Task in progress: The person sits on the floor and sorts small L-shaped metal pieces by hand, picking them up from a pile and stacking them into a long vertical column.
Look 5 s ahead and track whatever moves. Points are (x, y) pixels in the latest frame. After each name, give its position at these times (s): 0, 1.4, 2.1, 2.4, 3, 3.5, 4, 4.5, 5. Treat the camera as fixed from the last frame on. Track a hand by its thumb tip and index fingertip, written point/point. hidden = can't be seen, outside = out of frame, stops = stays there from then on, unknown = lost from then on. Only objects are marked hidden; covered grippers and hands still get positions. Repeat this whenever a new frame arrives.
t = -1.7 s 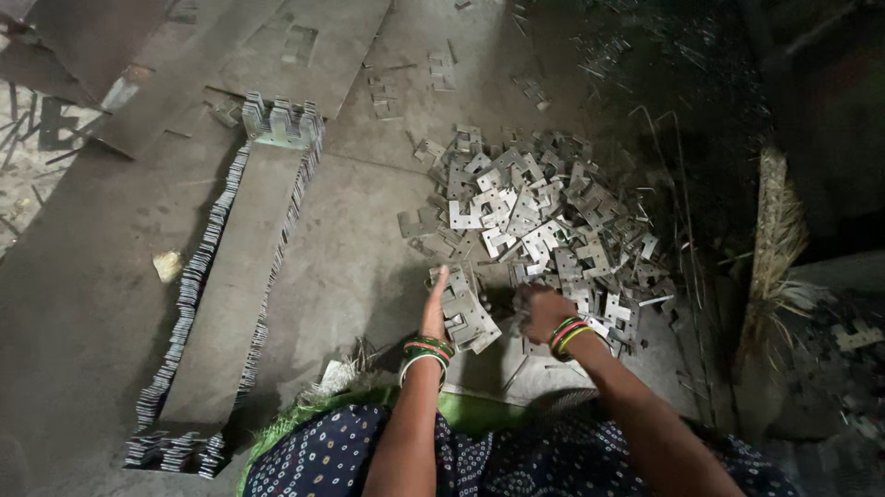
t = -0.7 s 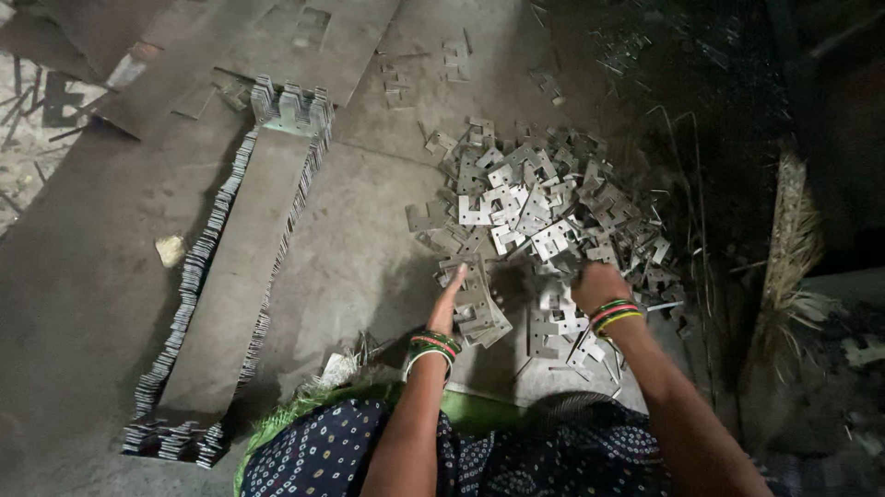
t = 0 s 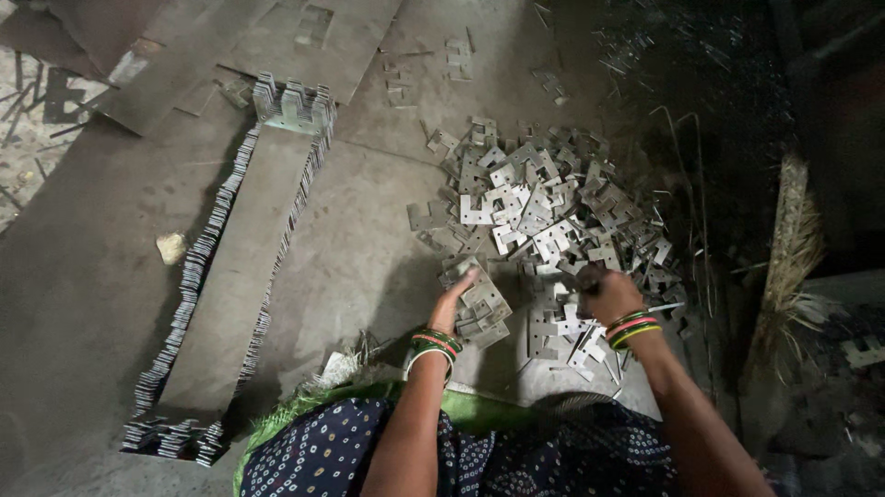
right hand: (582, 297)/(585, 288) (555, 327)/(563, 332) (590, 296)/(596, 287) (572, 289)/(571, 273) (592, 311)/(596, 300) (564, 326)/(553, 305) (567, 313)/(569, 289) (564, 318)/(568, 302) (578, 310)/(590, 306)

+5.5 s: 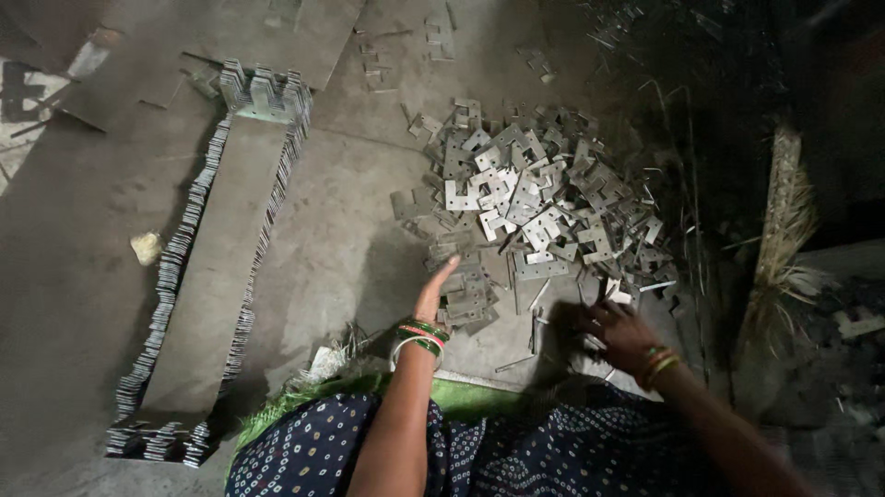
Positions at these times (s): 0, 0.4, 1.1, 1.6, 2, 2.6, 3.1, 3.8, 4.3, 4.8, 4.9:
E-shaped metal plate: hidden hidden hidden hidden hidden (540, 284) (506, 275) (478, 272) hidden hidden hidden
E-shaped metal plate: hidden hidden hidden hidden hidden hidden hidden hidden hidden (527, 312) (578, 320)
right hand: (587, 345)/(575, 321) (597, 309)/(602, 308) (543, 360)/(534, 341) (619, 318)/(629, 318) (618, 312)/(633, 311) (580, 292)/(576, 275) (528, 282)/(525, 265) (589, 290)/(587, 269) (579, 311)/(586, 300) (547, 317)/(547, 309) (583, 318)/(589, 315)

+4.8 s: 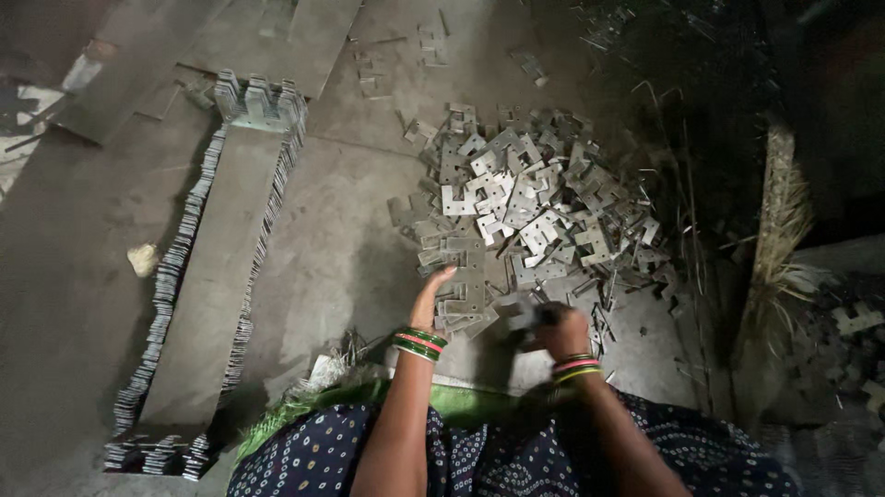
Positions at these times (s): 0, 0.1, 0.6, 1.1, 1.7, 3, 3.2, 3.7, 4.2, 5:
stack of notched metal plates: (465, 290) (464, 288) (464, 297) (392, 279) (394, 293) (448, 315) (478, 337) (477, 333) (478, 325) (482, 314)
E-shaped metal plate: (523, 315) (574, 321) (481, 277) hidden hidden hidden hidden hidden hidden hidden
left hand: (448, 269)/(457, 268) (448, 268)/(456, 267) (446, 270)/(456, 266) (373, 265)/(382, 254) (376, 274)/(388, 266) (462, 308)/(454, 282) (484, 351)/(479, 310) (457, 291)/(444, 284) (439, 275)/(428, 276) (447, 276)/(448, 281)
right hand: (542, 319)/(542, 311) (578, 319)/(584, 316) (523, 285)/(518, 262) (455, 314)/(469, 306) (562, 318)/(566, 307) (500, 318)/(521, 275) (491, 351)/(530, 295) (491, 352)/(501, 304) (483, 352)/(500, 288) (475, 345)/(511, 282)

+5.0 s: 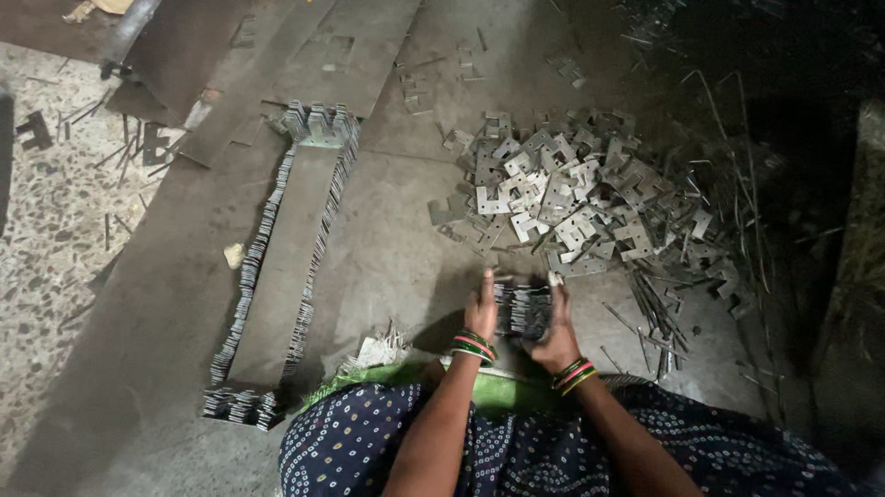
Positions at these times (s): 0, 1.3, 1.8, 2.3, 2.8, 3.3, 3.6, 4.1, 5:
stack of notched metal plates: (521, 309) (350, 205) (303, 145) (311, 148) stops
left hand: (491, 276)/(496, 283) (279, 400)/(266, 388) (279, 389)/(274, 371) unknown
right hand: (519, 341)/(552, 280) (361, 228)/(379, 197) (301, 172)/(300, 124) (468, 188)/(479, 154) (636, 199)/(645, 194) (644, 183)/(647, 184) (624, 213)/(636, 207) (588, 245)/(593, 230) (534, 252)/(515, 230)

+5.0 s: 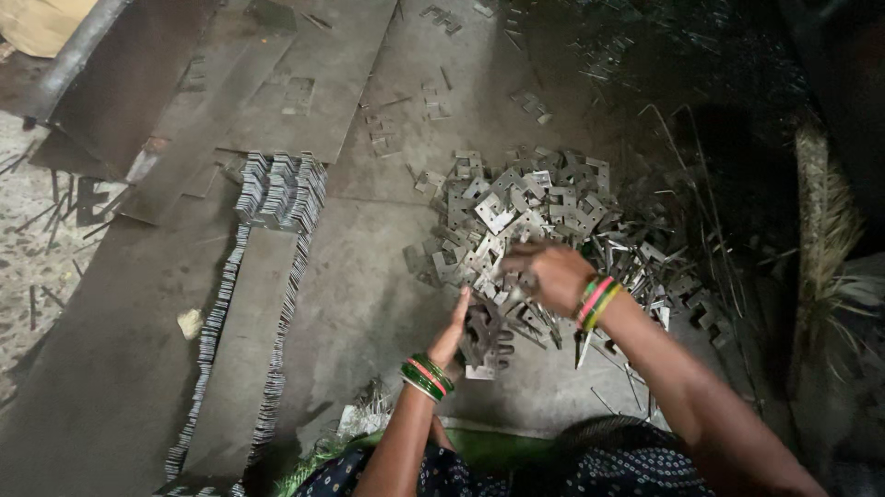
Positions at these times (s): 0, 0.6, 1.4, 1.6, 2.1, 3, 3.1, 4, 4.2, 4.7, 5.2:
small bunch of notched metal plates: (481, 342) (473, 332) (485, 343) (485, 341) (480, 341) (486, 331) (483, 331) (477, 327) stops
left hand: (465, 298)/(473, 292) (477, 313)/(472, 300) (489, 313)/(491, 308) (494, 321)/(489, 301) (491, 324)/(489, 311) (487, 313)/(484, 306) (491, 318)/(485, 306) (481, 312)/(469, 290) (479, 310)/(467, 289) (478, 308)/(476, 297) (473, 306)/(475, 294)
right hand: (526, 296)/(505, 275) (587, 285)/(579, 281) (590, 327)/(565, 317) (604, 325)/(578, 315) (597, 268)/(576, 240) (556, 293)/(550, 277) (554, 266)/(552, 250) (604, 267)/(590, 265) (607, 243)/(594, 234) (620, 242)/(612, 220) (579, 261)/(566, 246)

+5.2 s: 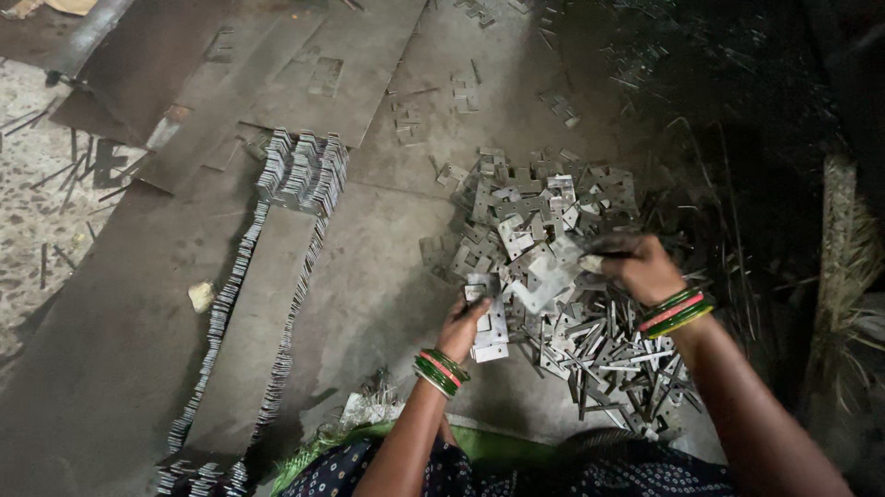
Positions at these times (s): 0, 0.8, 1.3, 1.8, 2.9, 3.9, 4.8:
small bunch of notched metal plates: (485, 318) (463, 309) (473, 316) (461, 308) (446, 306) stops
left hand: (485, 302)/(487, 290) (453, 285)/(459, 275) (453, 282)/(473, 286) (449, 281)/(463, 284) (418, 275)/(447, 277) (410, 270)/(437, 276) (413, 271)/(443, 290)
right hand: (597, 264)/(585, 248) (542, 311)/(566, 310) (528, 278)/(532, 260) (532, 290)/(539, 278) (518, 304)/(500, 281) (509, 299)/(505, 284) (535, 281)/(515, 261)

